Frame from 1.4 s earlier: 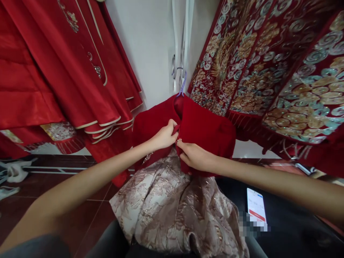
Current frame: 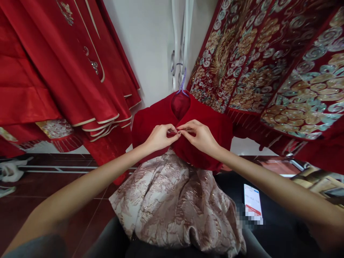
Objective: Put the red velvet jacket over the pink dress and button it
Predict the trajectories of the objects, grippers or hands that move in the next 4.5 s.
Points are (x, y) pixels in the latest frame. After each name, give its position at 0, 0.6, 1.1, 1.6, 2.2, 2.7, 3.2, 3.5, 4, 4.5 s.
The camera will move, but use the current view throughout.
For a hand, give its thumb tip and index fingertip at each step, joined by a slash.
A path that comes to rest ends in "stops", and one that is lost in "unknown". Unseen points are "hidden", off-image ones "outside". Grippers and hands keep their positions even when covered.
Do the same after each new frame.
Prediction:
left hand: (179, 136)/(179, 134) (180, 135)/(183, 136) (180, 135)/(180, 133) (179, 134)/(181, 134) (184, 168)/(190, 160) unknown
right hand: (182, 132)/(178, 129) (184, 130)/(180, 130) (181, 132)/(179, 129) (183, 133)/(180, 125) (189, 129)/(189, 122) (193, 135)/(192, 129) (187, 148)/(181, 146) (176, 154)/(178, 150) (178, 156)/(181, 156) (167, 153)/(170, 151)

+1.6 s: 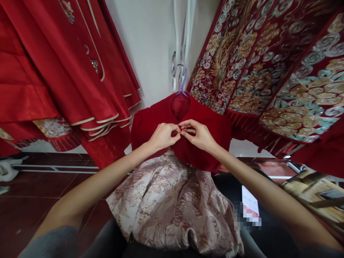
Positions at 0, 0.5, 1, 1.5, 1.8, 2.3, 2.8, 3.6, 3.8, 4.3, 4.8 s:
left hand: (179, 135)/(181, 135) (184, 169)/(190, 161) unknown
right hand: (183, 133)/(180, 126) (189, 130)/(188, 122) (193, 136)/(191, 130) (186, 149)/(180, 147) (175, 155)/(177, 151) (177, 157)/(181, 157) (167, 153)/(170, 152) (163, 144)/(166, 144) (163, 143)/(166, 144) (163, 141)/(166, 142) (180, 154)/(178, 155)

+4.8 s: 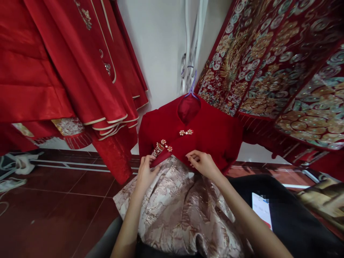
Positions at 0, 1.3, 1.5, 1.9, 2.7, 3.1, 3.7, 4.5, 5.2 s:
left hand: (160, 162)/(156, 158) (188, 161)/(185, 160) (185, 159)/(181, 160) (166, 156)/(167, 150) (161, 160)/(157, 149) (172, 166)/(167, 153) (168, 161)/(168, 159) (167, 162)/(168, 160) (168, 160)/(167, 157)
right hand: (187, 156)/(185, 157) (191, 169)/(191, 164) (186, 170)/(189, 163) (192, 167)/(194, 157) (193, 173)/(188, 169) (183, 159)/(177, 157) (177, 161)/(171, 157) (175, 161)/(170, 159) (172, 158)/(168, 157)

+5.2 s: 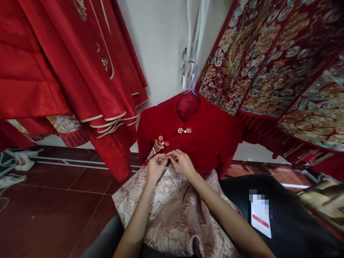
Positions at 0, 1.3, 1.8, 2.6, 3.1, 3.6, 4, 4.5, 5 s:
red velvet jacket: (189, 133) (189, 133) (190, 133) (190, 133) (191, 133) (191, 135) (193, 136) (191, 116) (184, 142)
pink brocade dress: (176, 204) (176, 204) (176, 204) (176, 204) (176, 204) (176, 204) (176, 204) (176, 204) (183, 191)
left hand: (167, 159)/(166, 156) (169, 158)/(166, 158) (163, 146)/(165, 145) (168, 142)/(168, 142) (188, 133)/(188, 131) (190, 131)/(189, 131) (172, 130)/(170, 130) (154, 115)/(154, 117) (154, 114)/(154, 111)
right hand: (171, 157)/(167, 156) (173, 164)/(171, 157) (177, 163)/(175, 162) (182, 167)/(180, 167) (203, 181)/(200, 181) (208, 150)/(203, 144) (178, 129)/(190, 121) (230, 121)/(233, 111) (233, 118)/(231, 118)

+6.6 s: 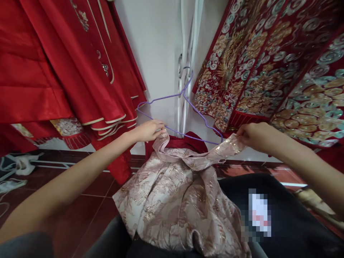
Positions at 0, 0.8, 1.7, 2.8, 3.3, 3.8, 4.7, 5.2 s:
red velvet jacket: (183, 143) (183, 143) (183, 143) (183, 143) (186, 138) (185, 124) (190, 123) (190, 131)
pink brocade dress: (180, 195) (179, 194) (180, 184) (182, 181) (180, 202) stops
left hand: (165, 131)/(165, 134) (169, 134)/(168, 136) (136, 125)/(135, 129) (142, 110)/(148, 120) (152, 142)/(148, 141) (148, 108)/(146, 109) (163, 115)/(160, 114) (182, 138)/(183, 130)
right hand: (241, 137)/(238, 137) (233, 122)/(233, 121) (217, 103)/(216, 106) (228, 107)/(218, 117) unknown

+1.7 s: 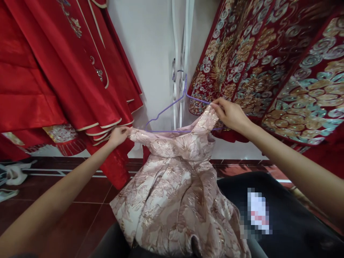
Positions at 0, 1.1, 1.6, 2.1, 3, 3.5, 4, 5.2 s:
red velvet jacket: (179, 145) (179, 145) (183, 140) (181, 127) (185, 126) (185, 134) stops
pink brocade dress: (177, 188) (179, 185) (178, 206) stops
left hand: (133, 129)/(132, 132) (139, 114)/(145, 124) (150, 145)/(146, 144) (145, 111)/(143, 112) (159, 119)/(156, 117) (179, 140)/(180, 133) (181, 140)/(180, 138) (184, 139)/(184, 141)
right hand: (212, 105)/(210, 108) (222, 109)/(213, 119) unknown

